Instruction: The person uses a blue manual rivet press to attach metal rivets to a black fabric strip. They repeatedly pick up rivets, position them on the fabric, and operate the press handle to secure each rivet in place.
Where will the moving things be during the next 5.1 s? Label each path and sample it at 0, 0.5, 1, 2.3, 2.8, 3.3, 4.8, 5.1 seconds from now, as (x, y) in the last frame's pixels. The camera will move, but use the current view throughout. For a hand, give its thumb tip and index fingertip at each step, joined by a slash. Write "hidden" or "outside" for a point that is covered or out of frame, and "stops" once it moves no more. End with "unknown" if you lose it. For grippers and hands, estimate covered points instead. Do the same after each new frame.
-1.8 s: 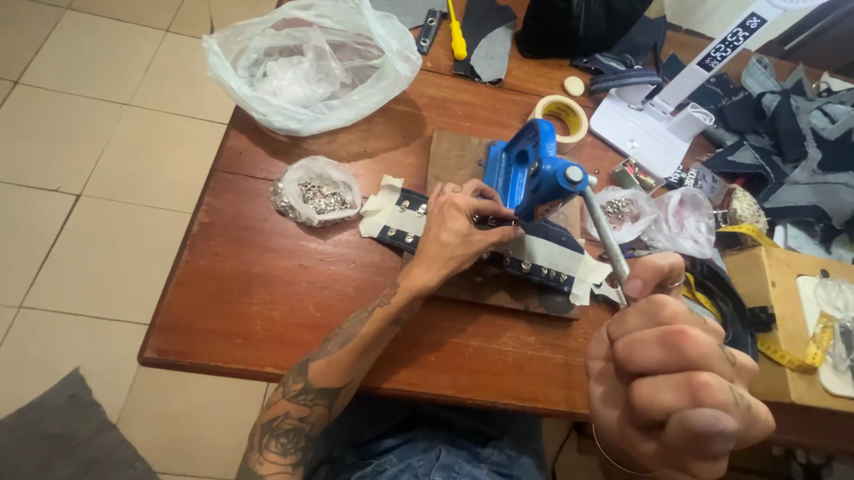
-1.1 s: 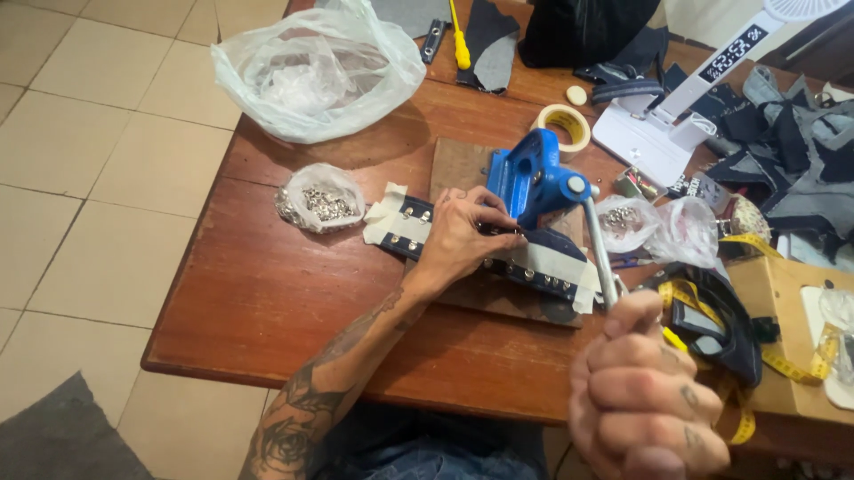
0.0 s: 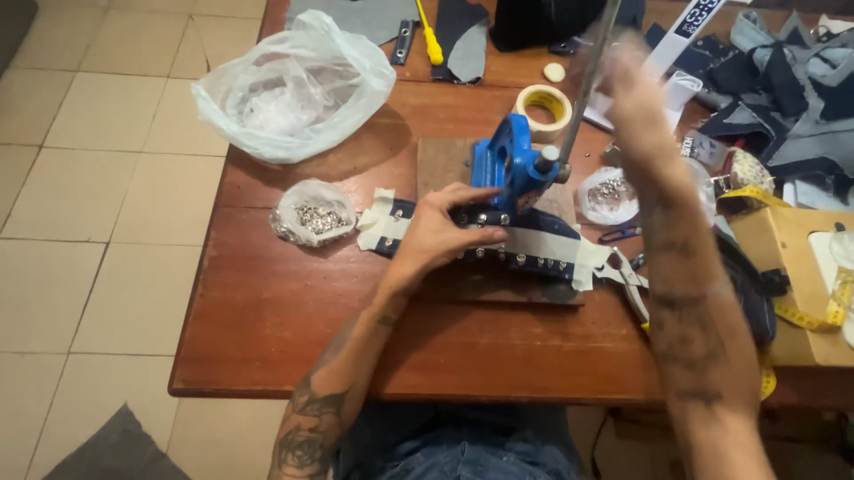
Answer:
black fabric strip with rivets and tape: (488, 247) (497, 245) (477, 286) (486, 282) (490, 287) stops
left hand: (504, 237)/(500, 196) (494, 221)/(490, 214) (488, 278)/(479, 268) (498, 275)/(485, 256) (499, 276)/(497, 262) (506, 277)/(504, 262) (501, 277)/(502, 264) (500, 275)/(495, 263)
right hand: (616, 66)/(576, 61) (523, 214)/(521, 219) (547, 281)/(550, 274) (681, 180)/(680, 169) (512, 258)/(513, 236) (512, 268)/(511, 242) (512, 275)/(522, 242) (509, 274)/(530, 246)

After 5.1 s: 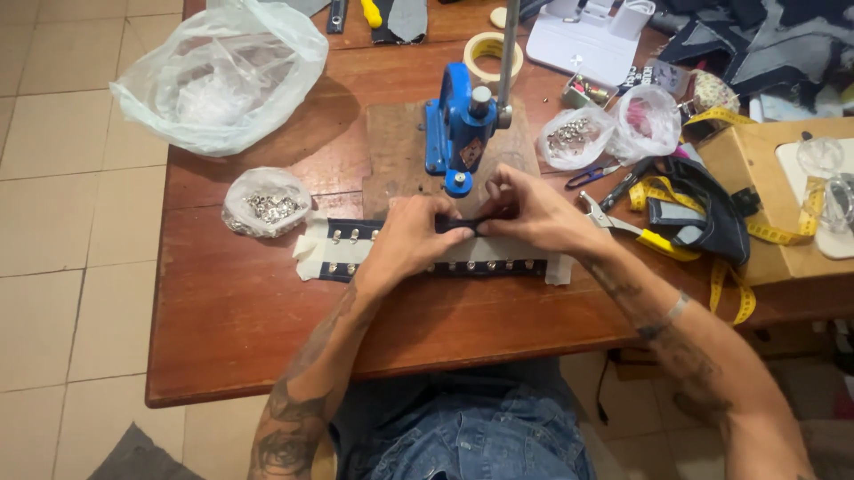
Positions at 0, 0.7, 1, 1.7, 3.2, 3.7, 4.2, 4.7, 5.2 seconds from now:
black fabric strip with rivets and tape: (456, 252) (445, 204) (451, 198) (443, 198) (477, 184) (477, 187) (473, 194) (435, 186) (428, 192)
left hand: (467, 233)/(461, 222) (463, 180)/(458, 177) (459, 173)/(456, 178) (453, 179)/(447, 152) (475, 182)/(466, 155) (471, 181)/(468, 156) (471, 181)/(467, 156) (463, 187)/(459, 165) (462, 187)/(458, 164)
right hand: (476, 230)/(494, 198) (471, 169)/(503, 141) (459, 163)/(493, 133) (465, 174)/(480, 149) (267, 188)/(263, 182) (271, 190)/(270, 190) (263, 196)/(270, 201) (402, 220)/(400, 203) (483, 215)/(486, 201)

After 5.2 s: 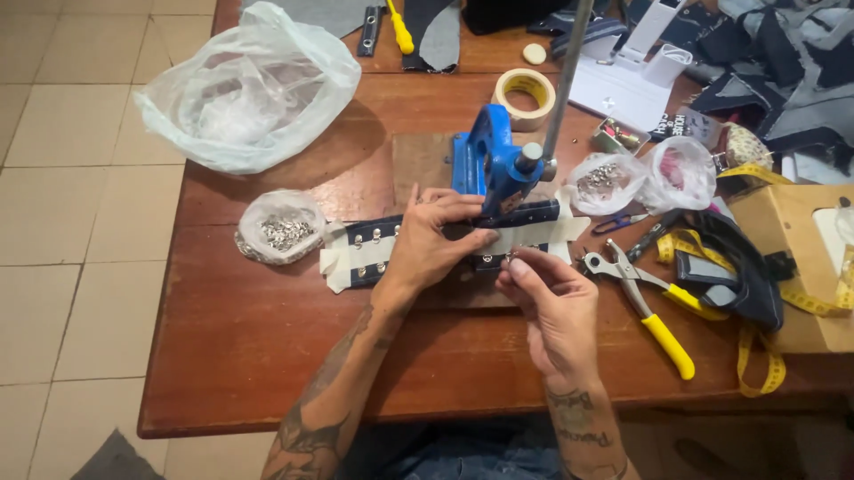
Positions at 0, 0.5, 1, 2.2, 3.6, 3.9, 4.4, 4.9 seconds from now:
black fabric strip with rivets and tape: (456, 237) (456, 237) (452, 236) (456, 233) (472, 244) stops
small silver metal rivet hook: (508, 260) (496, 261) (498, 225) (481, 219) (493, 220) stops
right hand: (512, 265)/(515, 250) (505, 265)/(510, 262) (501, 229)/(505, 222) (485, 229)/(481, 221) (604, 175)/(605, 172) (610, 186)/(618, 177) (613, 187)/(611, 175) (616, 169)/(616, 166)

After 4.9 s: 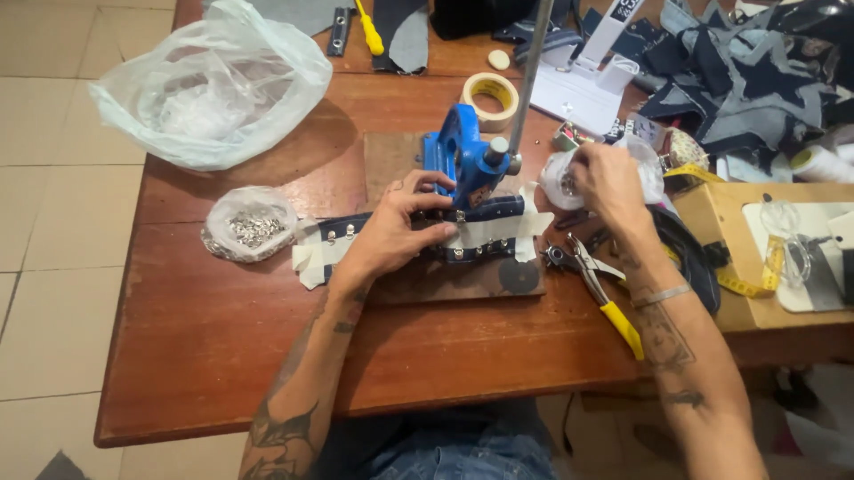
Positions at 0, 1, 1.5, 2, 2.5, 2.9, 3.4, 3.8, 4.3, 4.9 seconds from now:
right hand: (574, 174)/(574, 172) (470, 224)/(473, 204) (473, 216)/(462, 186) (485, 210)/(474, 180) (487, 210)/(476, 179) (488, 219)/(475, 195) (477, 199)/(477, 200) (522, 155)/(520, 151) (467, 234)/(463, 222) (466, 235)/(461, 225)

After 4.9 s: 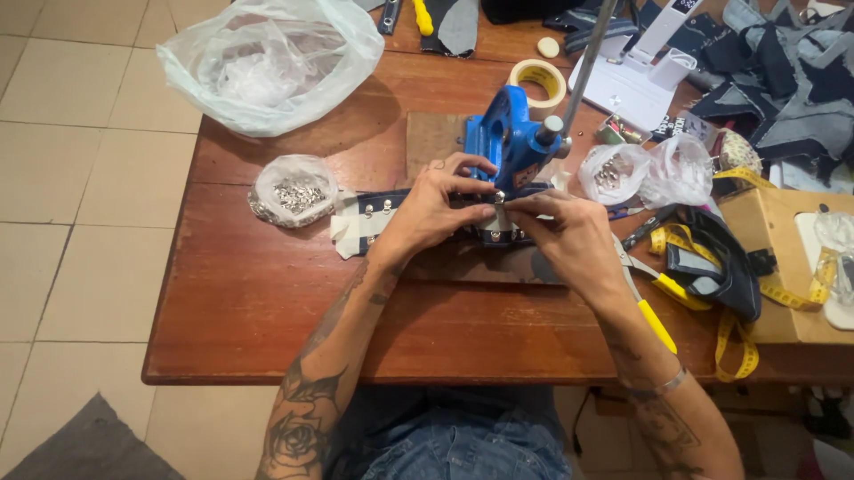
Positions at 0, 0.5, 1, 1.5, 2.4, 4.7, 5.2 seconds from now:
metal lever handle of blue rivet press: (587, 67) (603, 57) (637, 104) (609, 154) (641, 178) (595, 45) (641, 71)
left hand: (494, 215)/(502, 188) (497, 214)/(500, 195) (497, 213)/(501, 195) (503, 220)/(501, 196) (505, 208)/(500, 197) (499, 211)/(496, 190) (483, 200)/(475, 196)
right hand: (510, 216)/(505, 206) (713, 9)/(699, 5) (728, 46)/(696, 69) (786, 153)/(696, 186) (812, 188)/(686, 194) outside (514, 201)/(508, 187)

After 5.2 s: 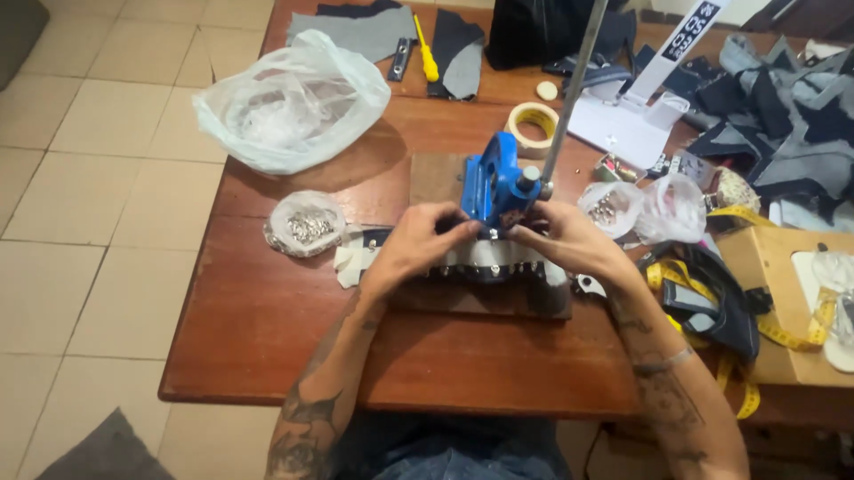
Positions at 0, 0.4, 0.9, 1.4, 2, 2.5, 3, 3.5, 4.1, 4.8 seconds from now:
black fabric strip with rivets and tape: (467, 253) (477, 265) (462, 295) (457, 305) (464, 298) (461, 304) (458, 315) (464, 315) (458, 314) (460, 309)
small translucent plastic bag: (671, 209) (671, 209) (671, 209) (671, 209) (671, 209) (659, 218) (664, 210) (692, 193) (576, 206) (542, 164)
left hand: (478, 231)/(473, 227) (487, 235)/(486, 231) (470, 281)/(465, 274) (479, 298)/(478, 283) (482, 293)/(484, 279) (482, 286)/(485, 281) (489, 295)/(489, 285) (495, 305)/(492, 294) stops
right hand: (508, 233)/(504, 219) (492, 245)/(494, 238) (513, 296)/(518, 281) (526, 296)/(526, 287) (648, 234)/(645, 226) (659, 227)/(659, 224) (657, 222)/(662, 214) (697, 193)/(698, 192) (587, 212)/(590, 202) (587, 136)/(593, 137)

